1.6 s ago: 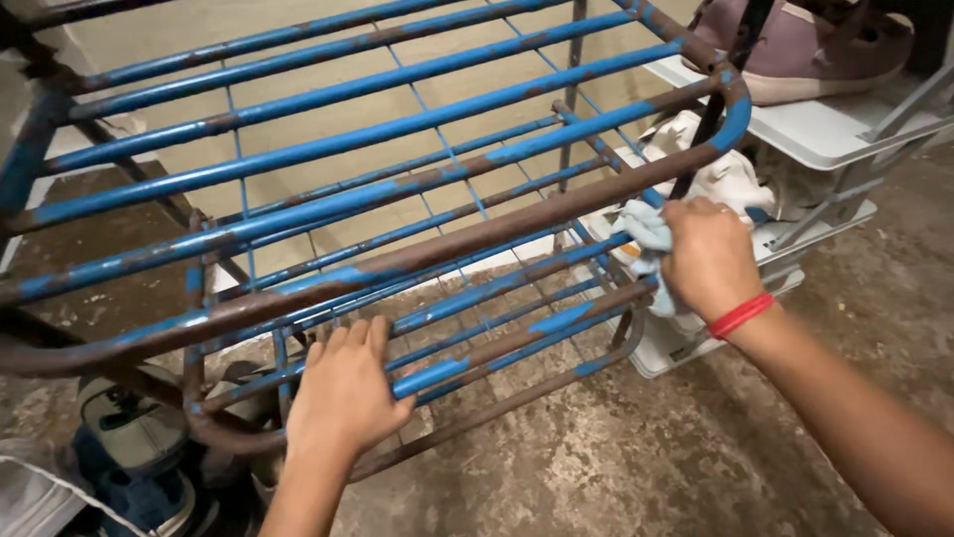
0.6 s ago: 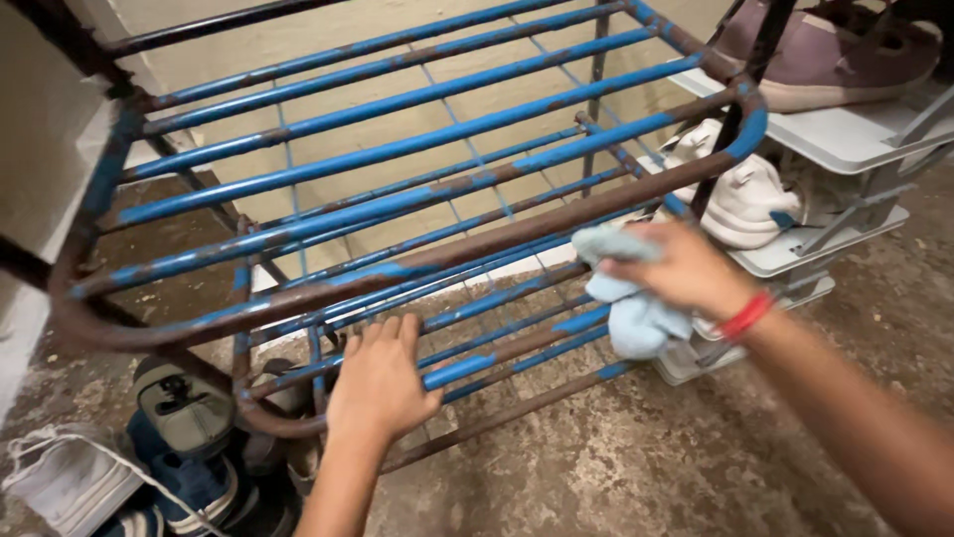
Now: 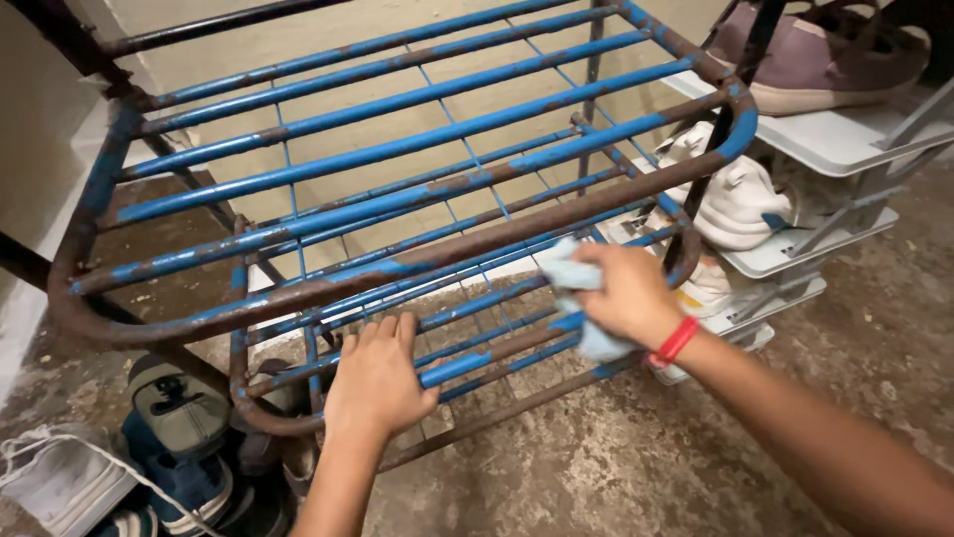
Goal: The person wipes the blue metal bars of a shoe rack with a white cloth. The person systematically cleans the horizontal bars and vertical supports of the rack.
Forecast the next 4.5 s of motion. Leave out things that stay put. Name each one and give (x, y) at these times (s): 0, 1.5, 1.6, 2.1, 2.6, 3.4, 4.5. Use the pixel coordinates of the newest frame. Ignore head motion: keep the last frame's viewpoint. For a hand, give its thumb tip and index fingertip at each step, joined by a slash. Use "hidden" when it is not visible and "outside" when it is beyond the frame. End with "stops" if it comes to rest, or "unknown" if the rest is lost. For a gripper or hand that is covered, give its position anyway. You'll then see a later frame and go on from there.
pale blue-white cloth: (584, 295) (604, 258) (583, 307) (572, 255) (600, 244) (605, 240) (609, 271)
left hand: (432, 388)/(409, 327) (440, 371)/(410, 316) stops
right hand: (573, 293)/(572, 270) (601, 282)/(590, 255) (575, 285)/(566, 260) (584, 287)/(573, 257) (607, 255)/(599, 222) (599, 253)/(594, 224) (575, 295)/(571, 273)

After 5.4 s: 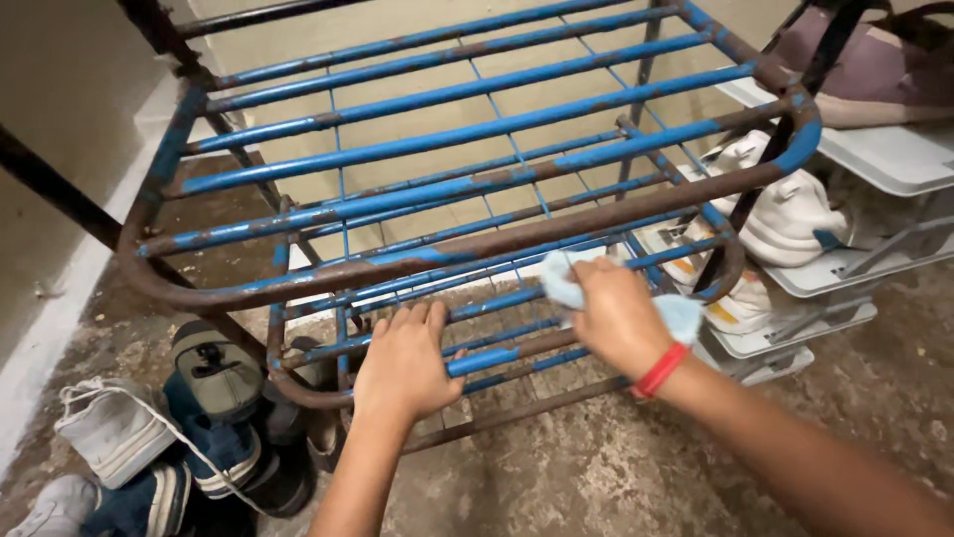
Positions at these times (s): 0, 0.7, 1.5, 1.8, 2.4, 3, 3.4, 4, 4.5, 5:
pale blue-white cloth: (608, 292) (657, 273) (653, 265) (580, 292) (649, 261) (625, 265) (604, 284) (642, 249) (556, 296) (623, 258)
right hand: (582, 306)/(573, 280) (636, 295)/(639, 277) (641, 294)/(634, 265) (542, 312)/(539, 278) (648, 290)/(639, 259) (642, 254)/(628, 228) (602, 289)/(597, 276) (652, 268)/(641, 245) (545, 303)/(541, 281) (631, 281)/(623, 268)

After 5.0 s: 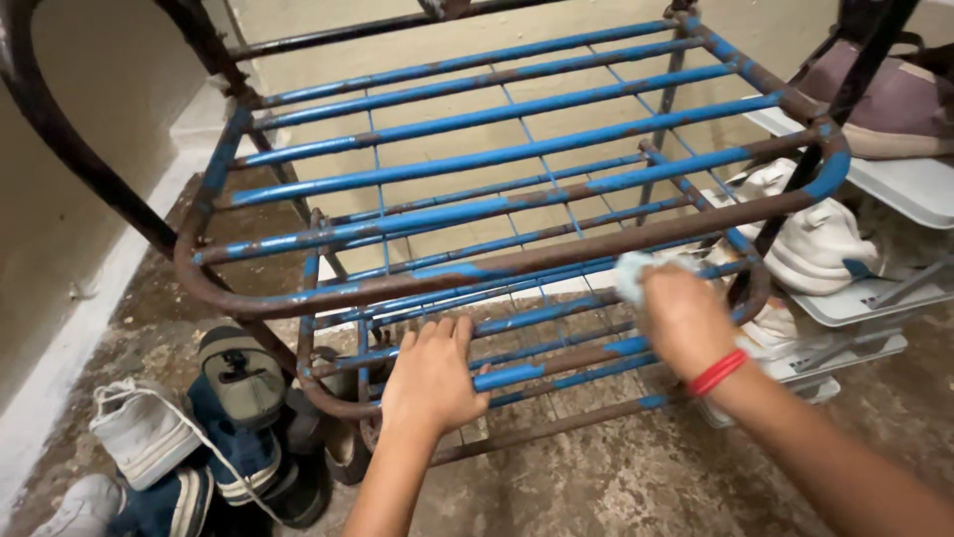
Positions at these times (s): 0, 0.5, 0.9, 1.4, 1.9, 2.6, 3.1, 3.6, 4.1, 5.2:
pale blue-white cloth: (644, 283) (609, 291) (622, 314) (661, 268) (561, 313) (649, 282) (708, 270) (667, 287) (628, 280) (569, 339)
left hand: (486, 379)/(465, 331) (487, 379)/(463, 331) (483, 379)/(462, 333) (485, 377)/(463, 329) (485, 378)/(462, 331) (488, 378)/(464, 334) (487, 381)/(467, 334) (488, 382)/(467, 332) (427, 422)/(379, 333) (391, 410)/(362, 354)
right hand: (651, 306)/(644, 293) (640, 281)/(639, 251) (599, 326)/(588, 298) (683, 279)/(674, 251) (556, 330)/(549, 308) (628, 315)/(618, 295) (744, 278)/(726, 245) (661, 322)/(650, 304) (646, 315)/(654, 282) (507, 296)/(523, 297)

